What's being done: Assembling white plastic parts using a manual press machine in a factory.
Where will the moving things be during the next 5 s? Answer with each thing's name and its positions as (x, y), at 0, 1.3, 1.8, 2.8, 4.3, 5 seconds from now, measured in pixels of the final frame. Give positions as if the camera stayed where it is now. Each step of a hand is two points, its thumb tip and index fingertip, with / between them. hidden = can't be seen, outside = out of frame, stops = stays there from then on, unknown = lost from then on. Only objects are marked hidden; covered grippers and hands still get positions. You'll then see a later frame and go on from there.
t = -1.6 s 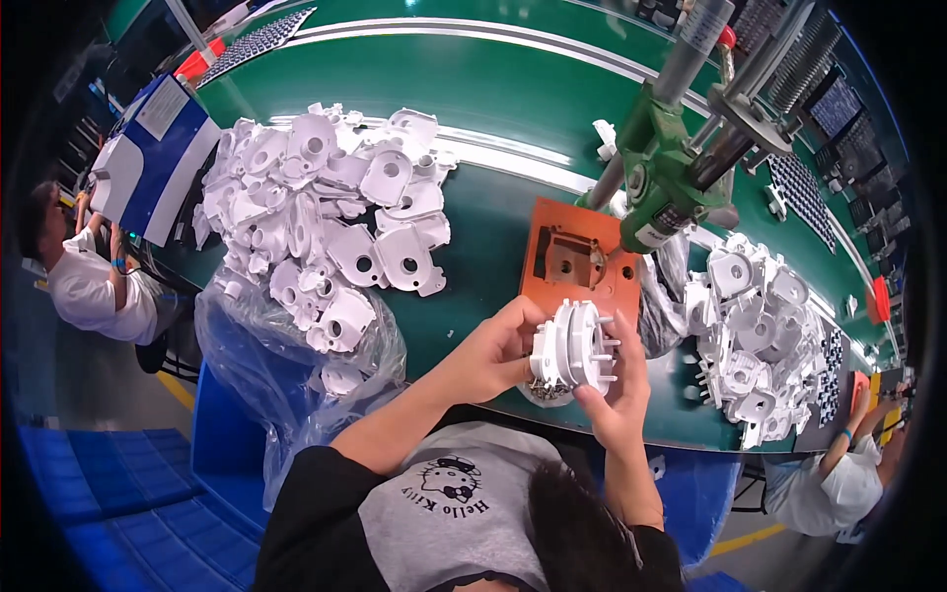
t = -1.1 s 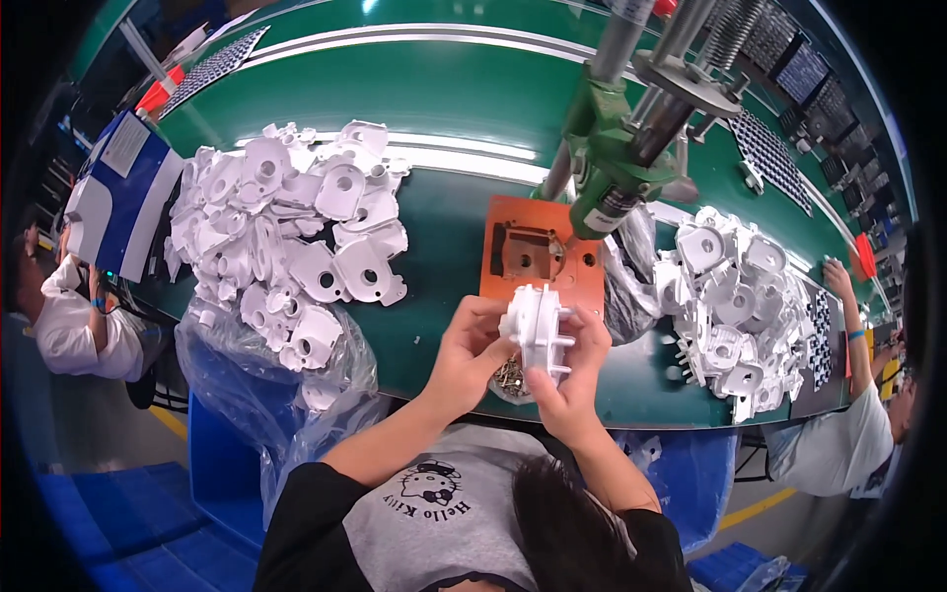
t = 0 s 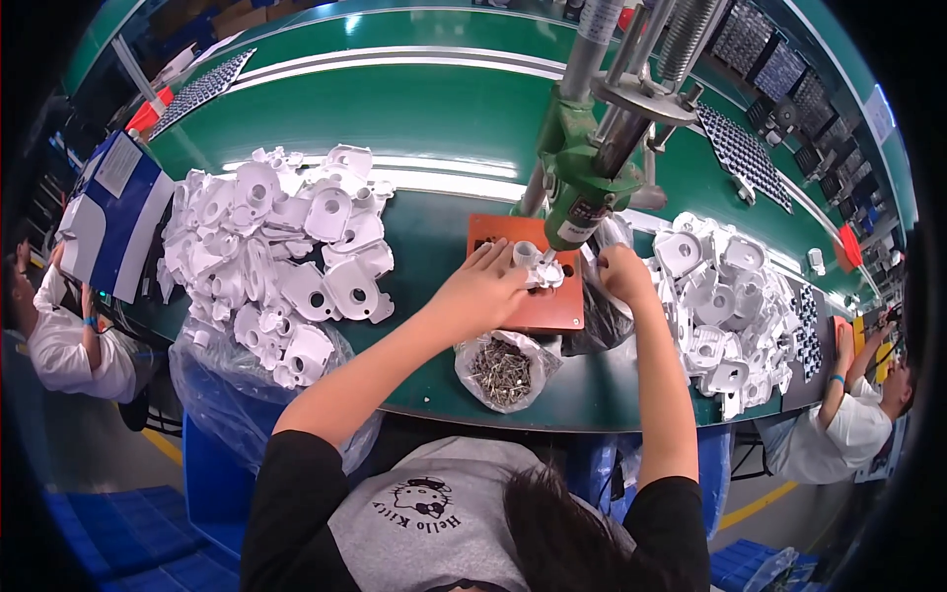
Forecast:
white plastic housing assembly: (533, 266) (508, 267) (505, 270) (510, 265) (515, 270) (480, 172)
metal press lever with red knob: (627, 54) (627, 54) (627, 54) (627, 54) (752, 215) (637, 48)
left hand: (516, 285)/(517, 273) (524, 297)/(518, 280) (517, 289)/(522, 270) (515, 292)/(515, 280) (518, 291)/(517, 250) (476, 170)/(458, 137)
right hand: (601, 264)/(603, 265) (553, 271)/(557, 254) (500, 363)/(498, 351) (554, 266)/(559, 252) (866, 281)/(833, 204) (676, 379)/(691, 361)

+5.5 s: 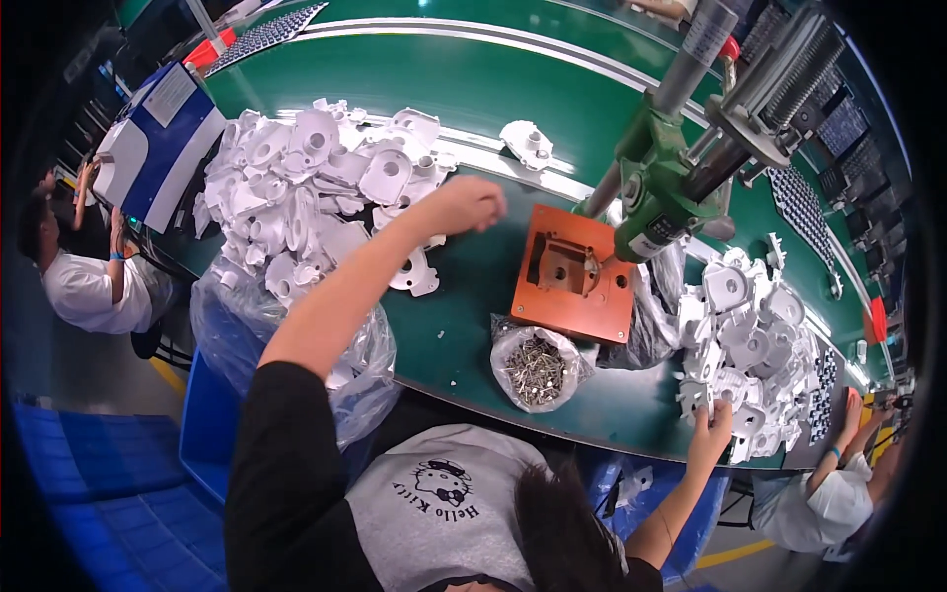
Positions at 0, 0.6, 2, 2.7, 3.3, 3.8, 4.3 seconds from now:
white plastic housing half with socket: (414, 271) (410, 261) (540, 394) (567, 364) (590, 276) (587, 272) (585, 270)
white plastic plate with pegs: (701, 391) (689, 403) (528, 401) (545, 391) hidden hidden hidden
left hand: (492, 205)/(496, 214) (410, 243)/(408, 216) (534, 329)/(558, 346) (555, 362)/(554, 357) (572, 289)/(582, 275) (576, 329)/(580, 282) (574, 335)/(578, 284)
right hand: (703, 409)/(710, 406) (684, 405)/(691, 380) (562, 383)/(558, 348) (563, 379)/(593, 312) (649, 283)/(648, 279) (664, 281)/(662, 269) (611, 276)/(614, 268)

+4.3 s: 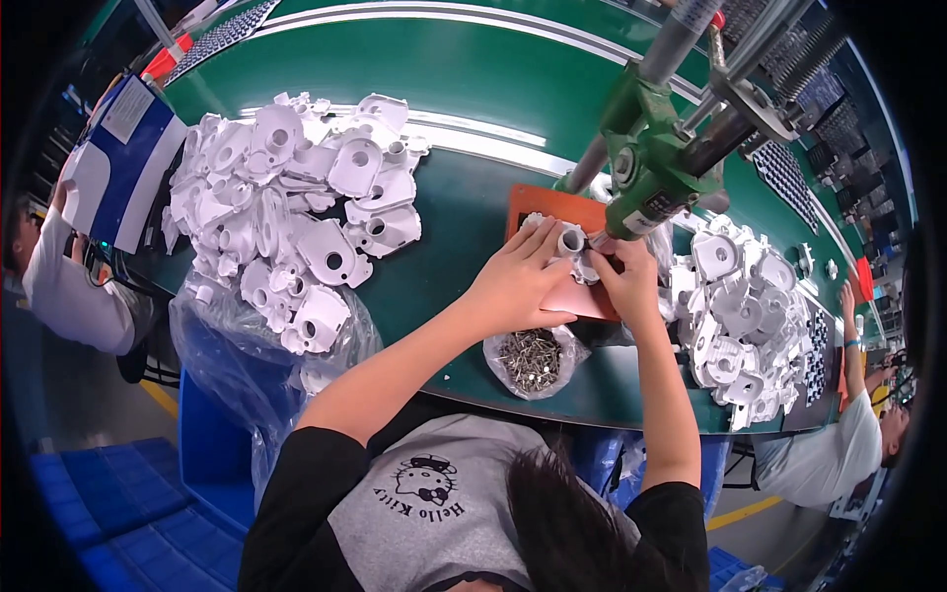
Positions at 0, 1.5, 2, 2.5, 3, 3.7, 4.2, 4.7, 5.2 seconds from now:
white plastic housing half with socket: (571, 249) (567, 254) (570, 253) (568, 249) (565, 241) (578, 247) (600, 263) (565, 122) (596, 116)
white plastic housing half with socket: (327, 252) (327, 252) (327, 252) (327, 252) (327, 252) (327, 252) (327, 252) (340, 256) (353, 261)
white plastic plate with pegs: hidden hidden hidden hidden hidden hidden hidden (694, 336) (722, 329)
metal press lever with red knob: (716, 47) (716, 47) (716, 47) (716, 47) (716, 47) (774, 274) (787, 105) (721, 37) (721, 37)
left hand: (564, 316)/(564, 262) (574, 299)/(562, 258) (570, 297)/(564, 258) (570, 298)/(562, 260) (568, 298)/(560, 262) (567, 298)/(564, 263) (561, 263)/(556, 213) (526, 147)/(509, 104) (388, 234)/(376, 205)
right hand: (597, 251)/(600, 243) (546, 354)/(546, 345) (601, 247)/(603, 245) (603, 250)/(601, 242) (600, 255)/(599, 232) (879, 337)/(874, 316) (826, 98)/(800, 67) (684, 339)/(708, 312) (724, 346)/(739, 328)

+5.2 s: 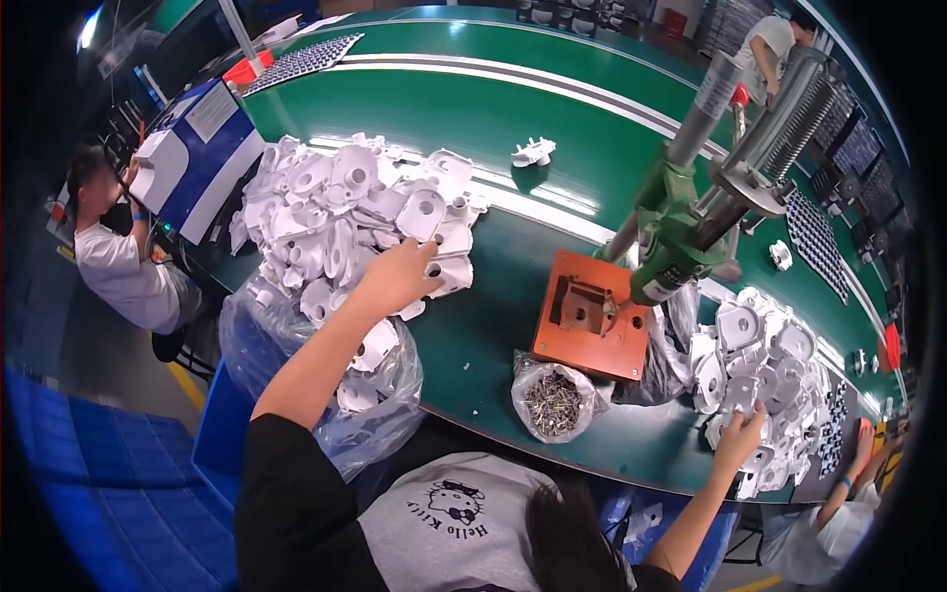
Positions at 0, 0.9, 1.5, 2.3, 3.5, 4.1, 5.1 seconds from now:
white plastic housing half with socket: (410, 296) (581, 357) (596, 404) (607, 313) stops
white plastic plate with pegs: (740, 400) (596, 355) (581, 418) hidden hidden hidden hidden
left hand: (443, 279)/(436, 251) (568, 365)/(576, 347) (553, 417)/(588, 388) (577, 327)/(582, 317) (586, 369)/(581, 330) (587, 338)/(580, 324) (588, 334)/(584, 320)
right hand: (739, 415)/(756, 399) (599, 362)/(589, 340) (586, 400)/(573, 381) (666, 330)/(665, 331) (623, 315)/(631, 297) (597, 371)/(603, 364) (559, 393)/(560, 383)

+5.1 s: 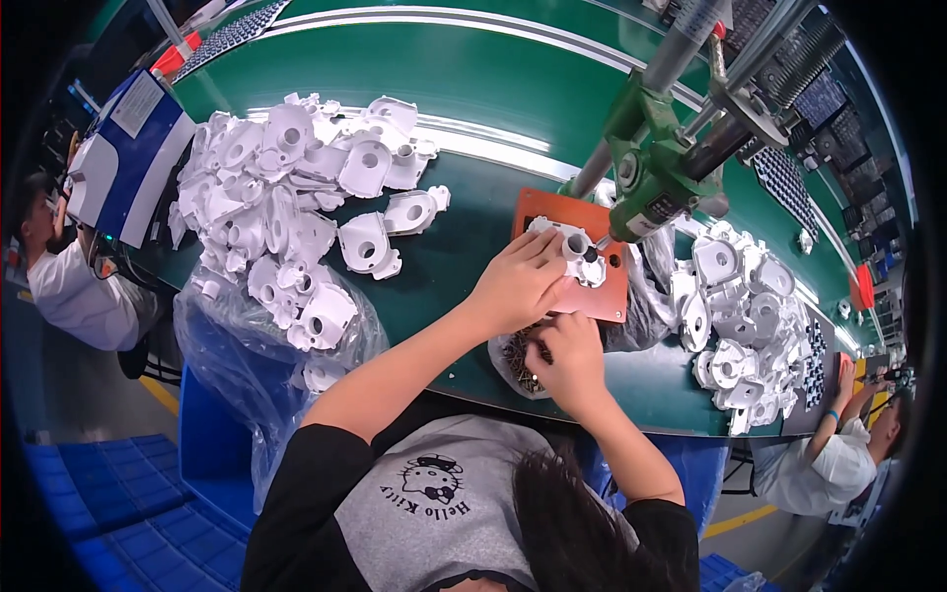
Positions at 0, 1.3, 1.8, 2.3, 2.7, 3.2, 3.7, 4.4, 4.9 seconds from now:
white plastic housing half with socket: (577, 253) (566, 245) (578, 253) (591, 258) (578, 274) (588, 243) (598, 110) stops
white plastic housing half with socket: (392, 115) (392, 115) (392, 115) (392, 115) (392, 115) (392, 115) (451, 118) (504, 254) (561, 371)
white plastic plate with pegs: hidden hidden hidden hidden hidden hidden (690, 327) (624, 333) (565, 343)
metal press lever with red knob: (718, 59) (718, 59) (725, 47) (720, 316) (730, 323) (717, 47) stops
left hand: (564, 277)/(558, 263) (562, 281)/(553, 268) (563, 284)/(555, 269) (560, 284)/(555, 267) (562, 277)/(556, 245) (548, 234)/(551, 202) (497, 129)/(476, 90) (497, 233)/(497, 216) (533, 323)/(558, 323)
right hand: (540, 344)/(539, 333) (607, 247)/(609, 237) (736, 15)/(711, 14) (677, 459)/(683, 454) (714, 461)/(718, 446) (758, 168)/(741, 142) (682, 334)/(699, 314) (643, 341)/(663, 308) (573, 342)/(576, 318)

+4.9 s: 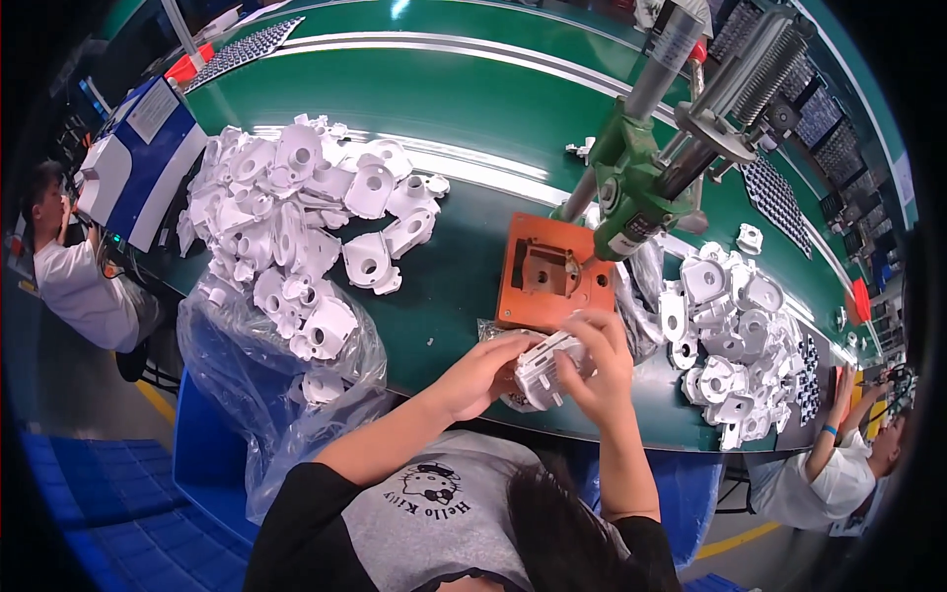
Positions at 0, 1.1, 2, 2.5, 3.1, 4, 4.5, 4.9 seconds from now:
white plastic housing half with socket: (545, 373) (564, 357) (590, 270) (580, 271) (566, 264) (539, 266) (544, 268) (548, 268)
left hand: (523, 337)/(547, 338) (540, 358)/(546, 359) (555, 291)/(558, 275) (544, 293)/(547, 283) (559, 332)/(551, 289) (565, 315)/(552, 284) stops
right hand: (561, 354)/(563, 330) (550, 355)/(575, 329) (624, 260)/(622, 250) (631, 265)/(628, 256) (595, 268)/(595, 263) (561, 361)/(556, 352) (554, 367)/(550, 356) (555, 367)/(553, 359)

